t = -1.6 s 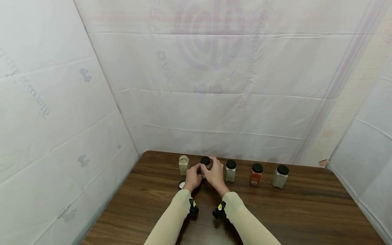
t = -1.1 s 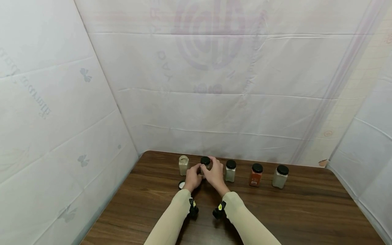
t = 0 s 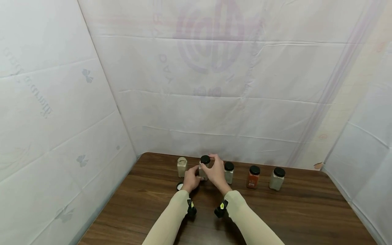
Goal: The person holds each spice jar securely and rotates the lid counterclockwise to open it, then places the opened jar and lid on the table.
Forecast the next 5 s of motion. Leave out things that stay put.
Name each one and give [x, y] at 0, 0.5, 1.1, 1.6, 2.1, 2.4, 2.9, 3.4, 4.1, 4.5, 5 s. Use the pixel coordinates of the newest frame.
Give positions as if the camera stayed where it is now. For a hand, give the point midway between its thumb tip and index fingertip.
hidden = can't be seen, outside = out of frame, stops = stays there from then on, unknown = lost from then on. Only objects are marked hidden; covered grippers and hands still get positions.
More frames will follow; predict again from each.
black spice jar lid with white lining: [205, 159] [208, 160] [210, 162] [209, 161] [208, 168] [207, 175] [206, 183] [204, 187] stops
right hand: [200, 160] [203, 160] [204, 164] [202, 161] [200, 167] [199, 175] [199, 184] [198, 188] [195, 190] stops

